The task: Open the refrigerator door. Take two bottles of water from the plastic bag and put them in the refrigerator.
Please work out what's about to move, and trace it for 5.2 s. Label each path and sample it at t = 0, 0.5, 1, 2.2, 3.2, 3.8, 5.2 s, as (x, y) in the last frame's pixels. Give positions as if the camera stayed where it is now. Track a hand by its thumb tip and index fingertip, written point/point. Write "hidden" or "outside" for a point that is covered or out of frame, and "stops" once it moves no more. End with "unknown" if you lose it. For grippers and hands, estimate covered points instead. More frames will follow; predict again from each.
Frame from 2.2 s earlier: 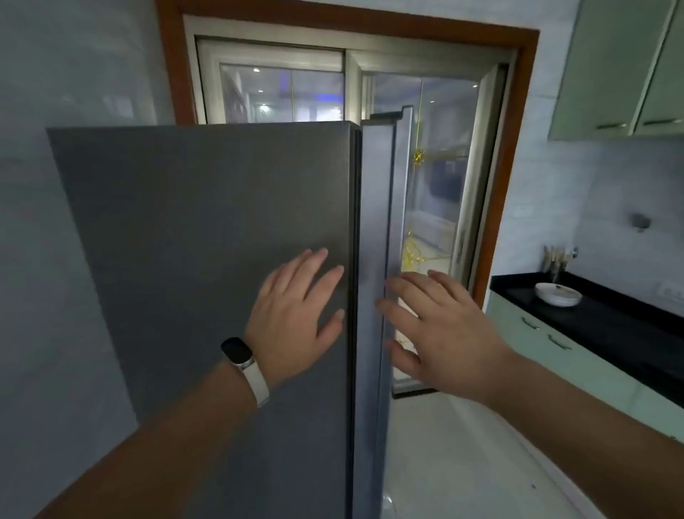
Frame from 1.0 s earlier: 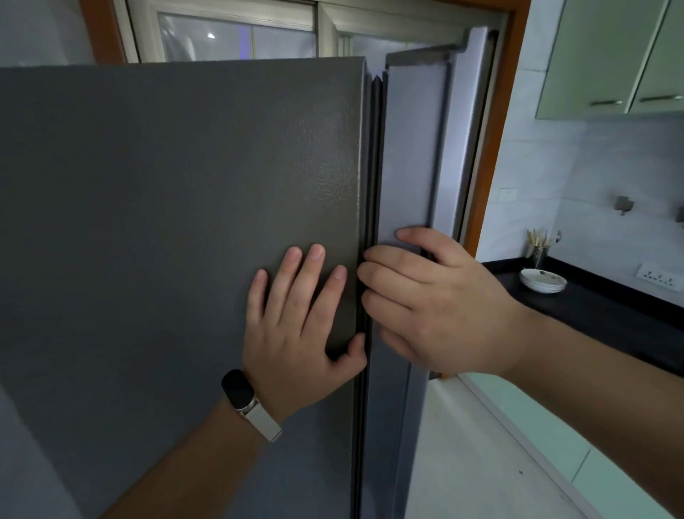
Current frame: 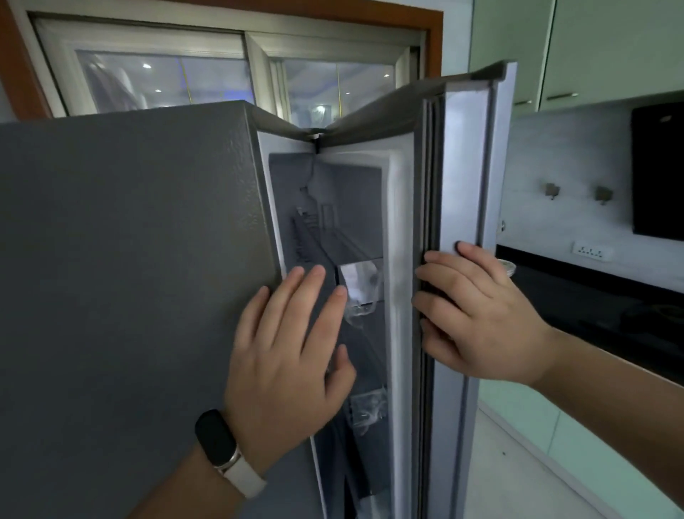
gray refrigerator door: (395, 310) (473, 277) (515, 257) (452, 222) (426, 221) (432, 219) hidden
left hand: (334, 339)/(334, 284) (455, 289)/(448, 235) (529, 252)/(523, 216) (496, 212)/(509, 196) (477, 204)/(486, 191) (489, 219)/(491, 205) outside
right hand: (429, 307)/(418, 289) (513, 283)/(501, 243) (567, 259)/(555, 229) (525, 232)/(524, 213) (496, 229)/(497, 218) (513, 241)/(512, 226) outside

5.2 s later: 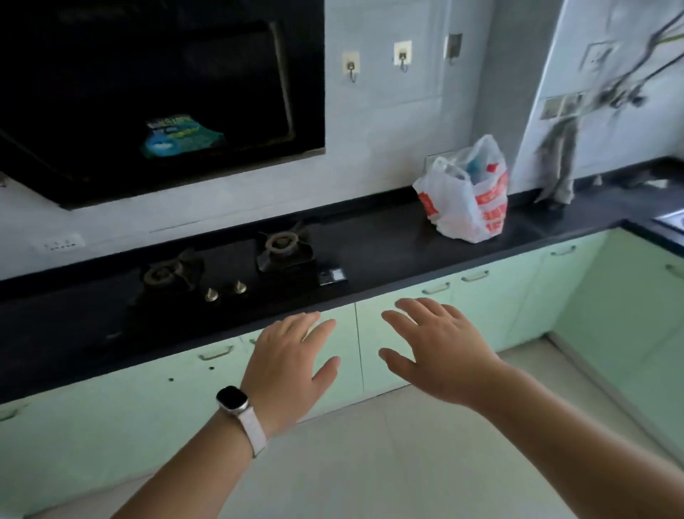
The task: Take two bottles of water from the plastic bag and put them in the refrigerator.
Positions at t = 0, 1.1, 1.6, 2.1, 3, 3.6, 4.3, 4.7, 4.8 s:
left hand: (334, 356)/(327, 327) (445, 222)/(445, 213) (486, 199)/(484, 190) (515, 183)/(511, 169) (475, 177)/(463, 171) (458, 190)/(461, 188) (472, 156)/(472, 159) (452, 151)/(452, 149) (445, 163)/(447, 164)
right hand: (385, 352)/(394, 326) (479, 214)/(490, 201) (517, 190)/(523, 182) (547, 165)/(542, 159) (495, 176)/(489, 175) (489, 189)/(481, 190) (494, 185)/(490, 189) stops

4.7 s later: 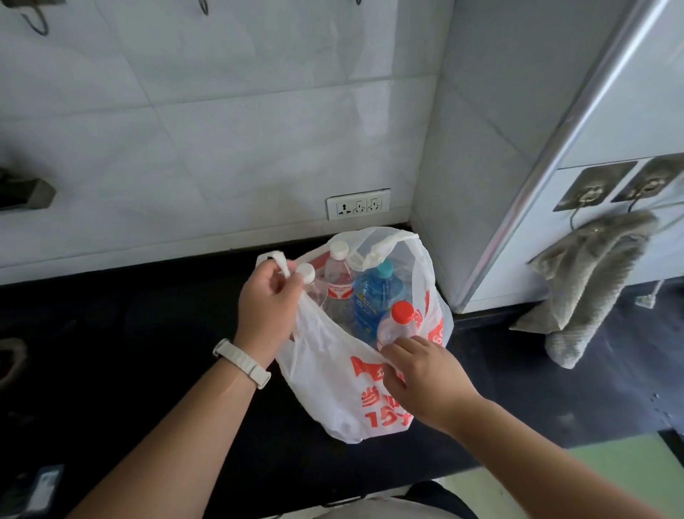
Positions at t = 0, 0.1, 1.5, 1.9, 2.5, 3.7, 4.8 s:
white-capped water bottle: (310, 294) (310, 294) (307, 305) (309, 302) (309, 305) (280, 404) hidden
red-capped water bottle: (398, 327) (398, 327) (396, 332) (397, 332) (401, 329) (410, 327) outside
left hand: (299, 271)/(301, 267) (281, 296)/(282, 302) (314, 324)/(295, 300) (327, 314)/(305, 285) (328, 310)/(306, 286) (304, 394)/(260, 371) unknown
right hand: (380, 365)/(374, 355) (379, 371)/(374, 357) (382, 343)/(404, 308) (379, 351)/(402, 317) (376, 346)/(399, 311) (392, 357)/(391, 304) outside

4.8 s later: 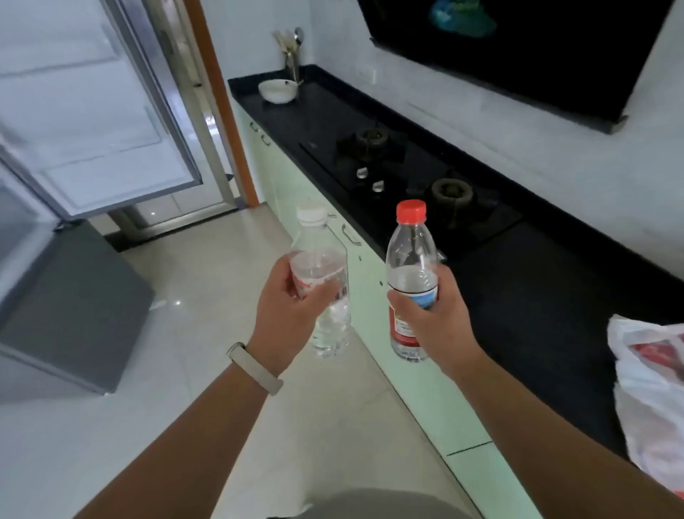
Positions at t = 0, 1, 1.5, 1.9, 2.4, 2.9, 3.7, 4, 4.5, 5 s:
white-capped water bottle: (321, 284) (113, 222) (108, 157) (34, 166) outside outside outside outside outside outside
red-capped water bottle: (411, 282) (187, 195) (167, 139) (99, 141) outside outside outside outside outside outside
left hand: (339, 284)/(318, 261) (135, 221)/(115, 220) (121, 154)/(107, 164) (48, 167)/(34, 168) outside outside outside outside outside outside
right hand: (390, 296)/(413, 267) (182, 215)/(193, 196) (159, 153)/(171, 147) (101, 162)/(104, 146) outside outside outside outside outside outside

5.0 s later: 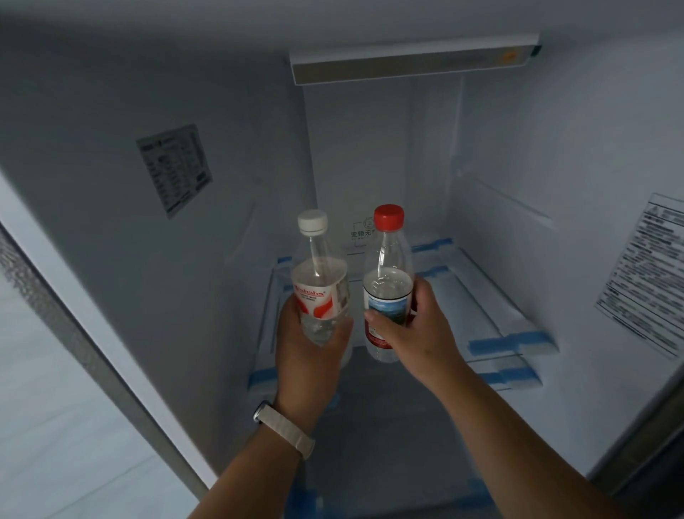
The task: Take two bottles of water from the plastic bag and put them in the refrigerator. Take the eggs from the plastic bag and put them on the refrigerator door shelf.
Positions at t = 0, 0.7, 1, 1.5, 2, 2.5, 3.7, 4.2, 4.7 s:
white-capped water bottle: (322, 291) (320, 260) (320, 248) (319, 240) (320, 245) (320, 245) hidden hidden hidden
red-capped water bottle: (388, 287) (377, 253) (372, 240) (370, 235) (372, 235) (372, 235) hidden hidden hidden
left hand: (350, 315)/(323, 289) (346, 289)/(319, 274) (343, 277)/(316, 264) (344, 271)/(317, 256) (352, 326)/(339, 304) (373, 488)/(352, 444) unknown
right hand: (366, 315)/(389, 281) (356, 294)/(378, 270) (354, 277)/(372, 258) (353, 273)/(375, 250) (383, 311)/(390, 289) (392, 473)/(383, 437) unknown

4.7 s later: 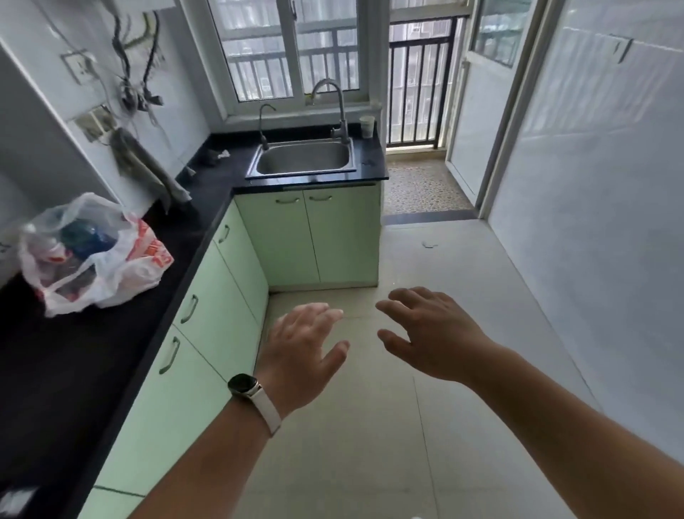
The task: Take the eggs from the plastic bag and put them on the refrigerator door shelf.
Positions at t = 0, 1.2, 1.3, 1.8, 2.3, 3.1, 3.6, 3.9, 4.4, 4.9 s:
brown egg: hidden hidden hidden hidden hidden hidden (81, 278) (86, 285) (90, 291) (82, 283)
left hand: (344, 342)/(336, 318) (86, 310)/(80, 307) (66, 308)/(63, 306) (45, 289)/(47, 288) (74, 246)/(60, 245) (81, 246)/(76, 250) (87, 272)/(83, 277) (91, 282)/(84, 281) (96, 290)/(88, 292) (93, 278)/(84, 284)
right hand: (378, 331)/(377, 301) (112, 287)/(110, 273) (92, 286)/(93, 272) (75, 266)/(79, 257) (101, 226)/(97, 224) (103, 225)/(99, 227) (97, 259)/(95, 261) (105, 274)/(100, 276) (116, 282)/(106, 287) (100, 280)/(96, 279)

